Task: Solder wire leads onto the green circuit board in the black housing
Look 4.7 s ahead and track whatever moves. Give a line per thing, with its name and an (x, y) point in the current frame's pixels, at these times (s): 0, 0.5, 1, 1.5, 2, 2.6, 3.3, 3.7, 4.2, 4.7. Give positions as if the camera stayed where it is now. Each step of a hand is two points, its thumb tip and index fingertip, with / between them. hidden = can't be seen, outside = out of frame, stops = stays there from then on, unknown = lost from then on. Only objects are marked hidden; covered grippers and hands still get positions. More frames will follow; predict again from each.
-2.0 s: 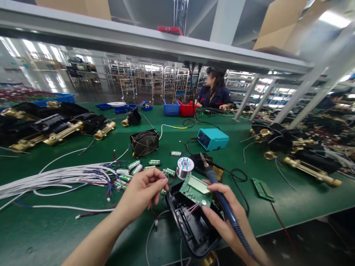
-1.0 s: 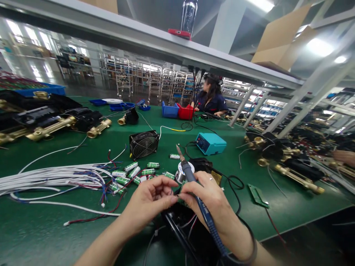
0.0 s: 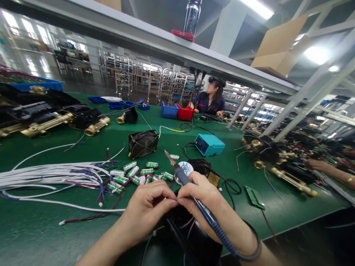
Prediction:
blue soldering iron: (194, 197) (198, 201) (202, 201) (208, 199) (245, 215) (239, 214) (238, 214) (238, 214) (241, 203) (178, 202)
left hand: (176, 197)/(176, 205) (176, 197)/(174, 203) (176, 192)/(173, 197) (172, 194)/(169, 201) (170, 194)/(167, 201) (170, 194)/(167, 201) (169, 194)/(166, 201) (169, 193)/(167, 201) (169, 193)/(168, 200) (170, 195)/(165, 201)
right hand: (181, 194)/(180, 202) (185, 196)/(182, 200) (190, 208)/(186, 194) (194, 197)/(190, 188) (245, 210)/(236, 203) (237, 206)/(229, 205) (235, 204)/(227, 203) (236, 206)/(229, 205) (236, 203)/(236, 193) (172, 193)/(164, 195)

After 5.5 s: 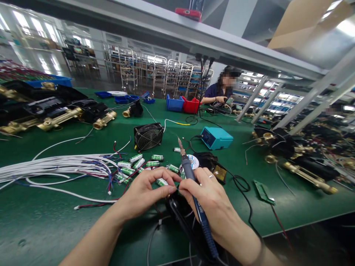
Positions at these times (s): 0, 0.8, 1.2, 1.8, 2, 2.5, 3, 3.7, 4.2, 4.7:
blue soldering iron: (195, 197) (255, 210) (254, 209) (250, 208) (250, 209) (250, 209) (259, 210) (261, 211) (251, 196) (240, 178)
left hand: (175, 187)/(173, 190) (174, 188)/(173, 193) (174, 188)/(173, 194) (174, 186)/(173, 194) (174, 187)/(174, 194) (174, 187)/(175, 194) (175, 188)/(174, 195) (178, 188)/(178, 197) (179, 186)/(176, 190) (173, 189)/(173, 196)
right hand: (185, 185)/(180, 190) (261, 199)/(242, 198) (256, 197)/(239, 198) (252, 197)/(236, 198) (251, 196)/(236, 198) (251, 197)/(236, 200) (264, 199)/(245, 198) (266, 199)/(246, 198) (253, 188)/(239, 180) (240, 170)/(228, 166)

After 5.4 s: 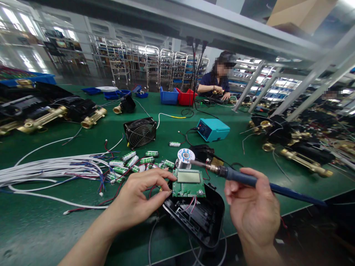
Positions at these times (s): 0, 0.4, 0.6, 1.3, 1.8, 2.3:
blue soldering iron: (255, 182) (248, 194) (246, 195) (243, 196) (247, 196) (245, 185)
right hand: (262, 174)/(241, 171) (252, 181)/(234, 185) (249, 182)/(231, 185) (246, 184)/(229, 187) (252, 182)/(232, 186) (229, 182)/(229, 173)

